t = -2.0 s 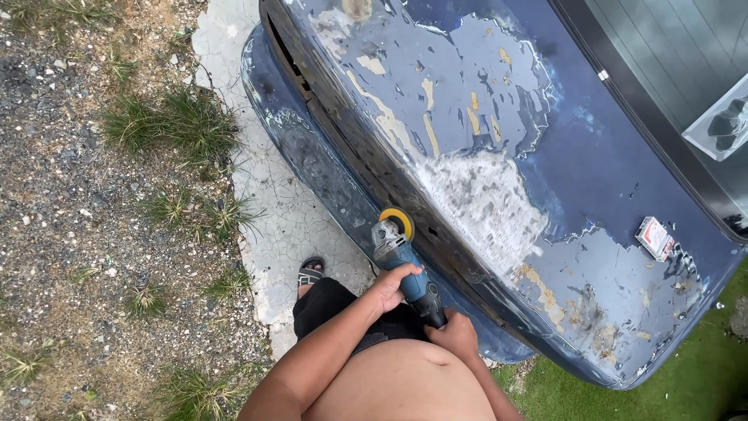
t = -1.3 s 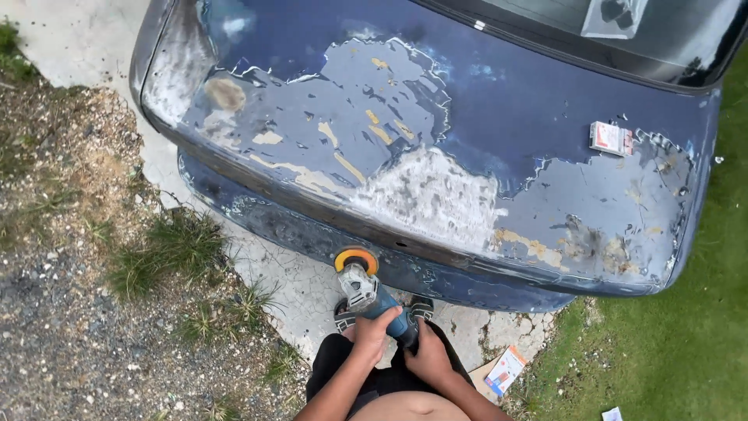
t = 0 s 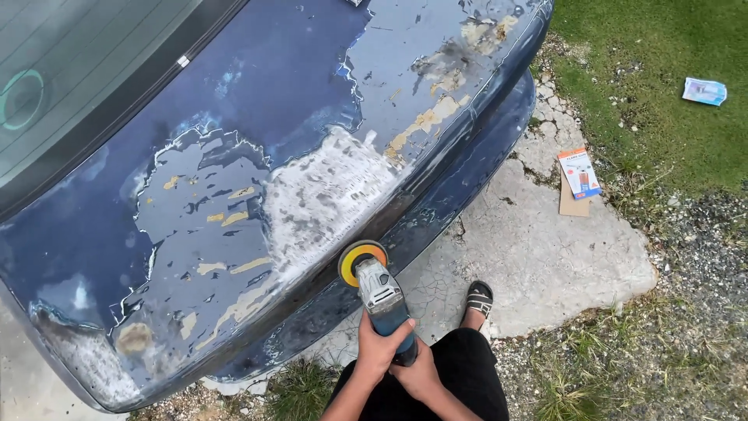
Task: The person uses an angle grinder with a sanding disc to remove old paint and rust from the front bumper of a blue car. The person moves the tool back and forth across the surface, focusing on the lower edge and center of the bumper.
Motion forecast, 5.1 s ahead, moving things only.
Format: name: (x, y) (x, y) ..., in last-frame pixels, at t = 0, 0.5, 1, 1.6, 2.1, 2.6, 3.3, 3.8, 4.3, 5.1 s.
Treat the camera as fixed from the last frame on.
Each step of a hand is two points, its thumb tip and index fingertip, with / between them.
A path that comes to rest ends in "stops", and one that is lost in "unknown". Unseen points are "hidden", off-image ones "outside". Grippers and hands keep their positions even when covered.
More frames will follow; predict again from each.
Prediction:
blue angle grinder with yellow sanding disc: (385, 304) (369, 299) (379, 284) (384, 285) (400, 267) (353, 307) (347, 300) (380, 271) (416, 238) (411, 240)
left hand: (411, 321)/(388, 301) (397, 309)/(377, 299) (406, 293)/(386, 286) (409, 294)/(386, 285) (422, 283)/(400, 272) (378, 316)/(350, 305) (376, 306)/(357, 302) (400, 293)/(382, 291) (442, 258)/(415, 255) (437, 256)/(416, 256)
right hand: (386, 361)/(391, 342) (380, 351)/(384, 331) (392, 335)/(394, 322) (379, 348)/(380, 329) (394, 321)/(398, 300) (351, 341)/(357, 318) (374, 336)/(373, 317) (392, 333)/(393, 315) (422, 310)/(424, 298) (431, 312)/(433, 301)

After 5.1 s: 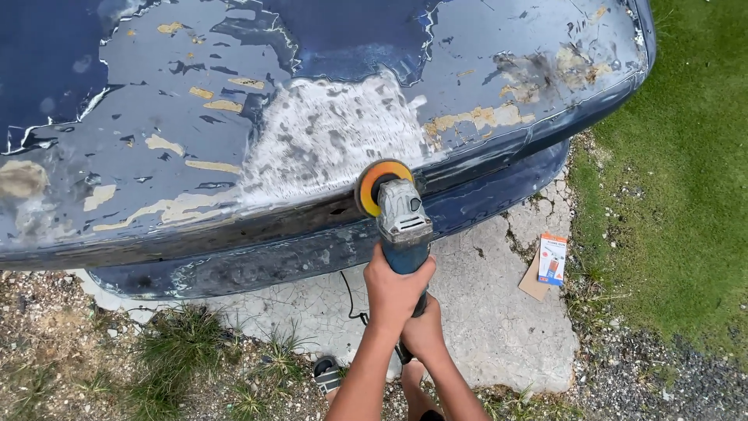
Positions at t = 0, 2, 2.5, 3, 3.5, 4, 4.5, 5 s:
blue angle grinder with yellow sanding disc: (403, 230) (350, 297) (380, 314) (358, 342) (416, 290) (461, 252) (482, 233) (487, 230)
left hand: (430, 257)/(404, 248) (375, 321)/(340, 310) (413, 335)/(377, 327) (369, 323)/(366, 316) (423, 277)/(415, 278) (477, 242)/(455, 246) (502, 226)/(484, 223) (504, 223)/(487, 221)

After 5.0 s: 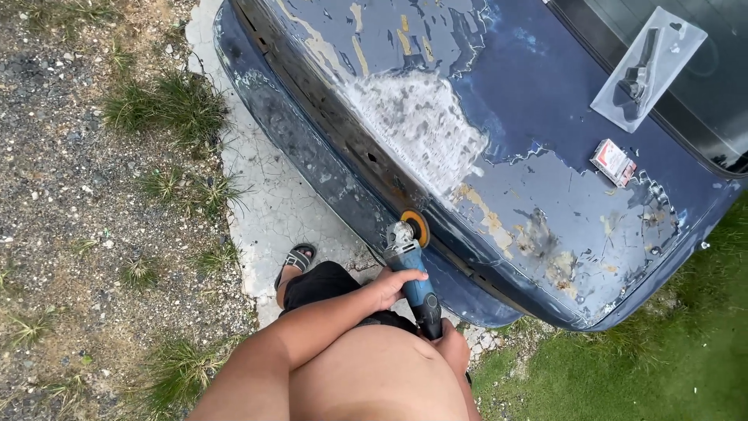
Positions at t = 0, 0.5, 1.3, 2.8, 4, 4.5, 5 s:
blue angle grinder with yellow sanding disc: (413, 272) (409, 268) (398, 251) (379, 233) (413, 267) (401, 257) (380, 236)
left hand: (425, 276)/(419, 269) (422, 271)/(417, 265) (410, 253)/(405, 248) (389, 232)/(386, 230) (425, 269)/(419, 266) (413, 258)/(409, 256) (391, 236)/(388, 236)
right hand: (419, 334)/(435, 336) (418, 331)/(433, 332) (411, 315)/(424, 314) (391, 298)/(405, 295) (426, 334)/(439, 331) (415, 322)/(428, 320) (388, 298)/(403, 297)

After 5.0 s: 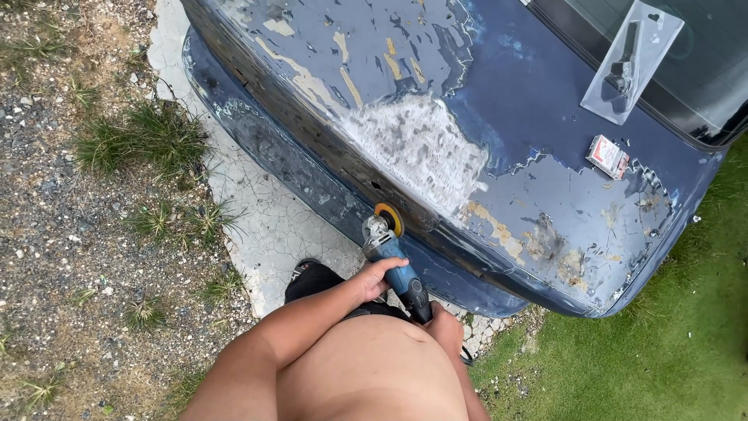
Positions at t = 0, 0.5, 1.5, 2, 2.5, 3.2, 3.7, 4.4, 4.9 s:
blue angle grinder with yellow sanding disc: (394, 261) (381, 250) (409, 272) (420, 275) (404, 260) (386, 248) (400, 259) (428, 280) (424, 274)
left hand: (406, 261)/(402, 258) (391, 250)/(388, 249) (420, 272)/(417, 269) (431, 276)/(426, 272) (415, 260)/(411, 258) (396, 246)/(394, 246) (411, 258)/(408, 257) (441, 282)/(434, 278) (444, 275)/(422, 272)
right hand: (412, 321)/(425, 317) (400, 311)/(411, 307) (430, 332)/(439, 329) (446, 334)/(454, 328) (433, 318)/(442, 311) (414, 309)/(424, 301) (426, 319)/(439, 313) (453, 340)/(463, 333) (452, 334)/(464, 330)

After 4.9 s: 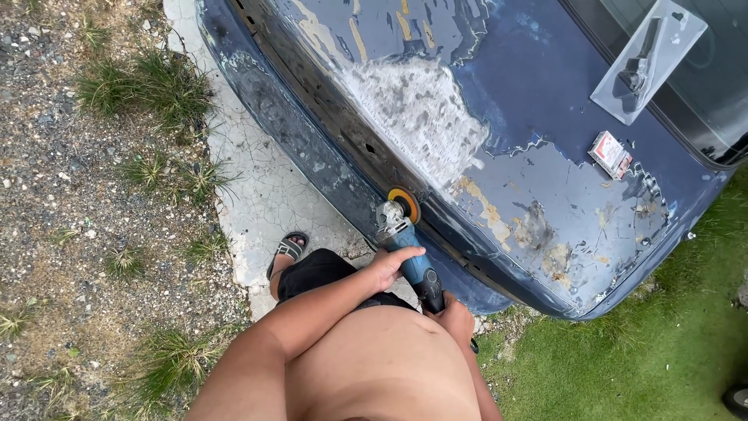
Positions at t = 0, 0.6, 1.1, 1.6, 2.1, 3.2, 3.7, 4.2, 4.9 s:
blue angle grinder with yellow sanding disc: (407, 248) (412, 243) (412, 237) (407, 233) (402, 229) (393, 224) (391, 221) (395, 220) (399, 217)
left hand: (427, 249)/(406, 247) (434, 249)/(410, 247) (442, 239)/(410, 236) (432, 236)/(402, 234) (426, 231)/(398, 233) (418, 222)/(391, 229) (415, 222)/(388, 228) (418, 222)/(391, 225) (420, 226)/(403, 224)
right hand: (427, 312)/(439, 310) (433, 303)/(445, 300) (437, 292)/(444, 288) (435, 286)/(440, 283) (433, 278)/(438, 281) (426, 277)/(431, 276) (428, 277)/(430, 276) (427, 274)/(430, 272) (426, 276)/(434, 272)

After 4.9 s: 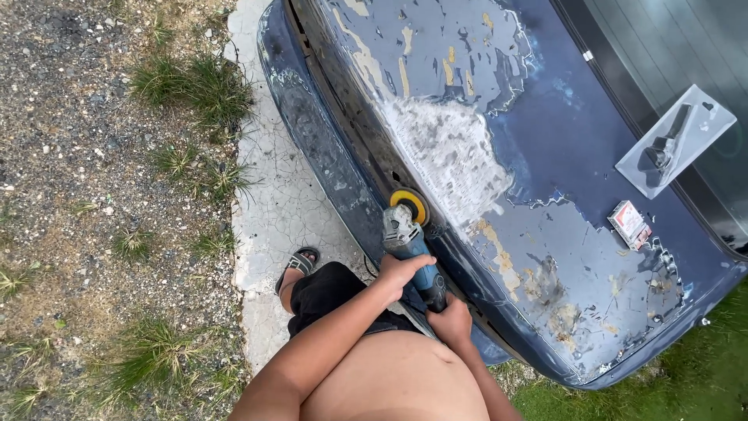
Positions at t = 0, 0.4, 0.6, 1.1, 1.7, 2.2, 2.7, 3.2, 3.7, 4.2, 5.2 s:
blue angle grinder with yellow sanding disc: (413, 248) (404, 251) (407, 250) (409, 255) (409, 260) (410, 260) (407, 255) (401, 251) (400, 250) (402, 252) (395, 245)
left hand: (433, 259)/(415, 255) (425, 257)/(406, 257) (435, 257)/(402, 257) (430, 262)/(410, 261) (430, 269)/(410, 265) (432, 270)/(410, 268) (429, 264)/(407, 265) (421, 256)/(397, 258) (420, 255)/(398, 257) (423, 257)/(405, 260) (414, 246)/(396, 250)
right hand: (429, 312)/(437, 309) (428, 316)/(436, 314) (429, 313)/(436, 311) (431, 318)/(435, 315) (430, 326)/(435, 324) (431, 326)/(436, 324) (426, 324)/(432, 320) (423, 317)/(428, 314) (426, 315)/(430, 312) (428, 317)/(433, 313) (417, 308)/(423, 306)

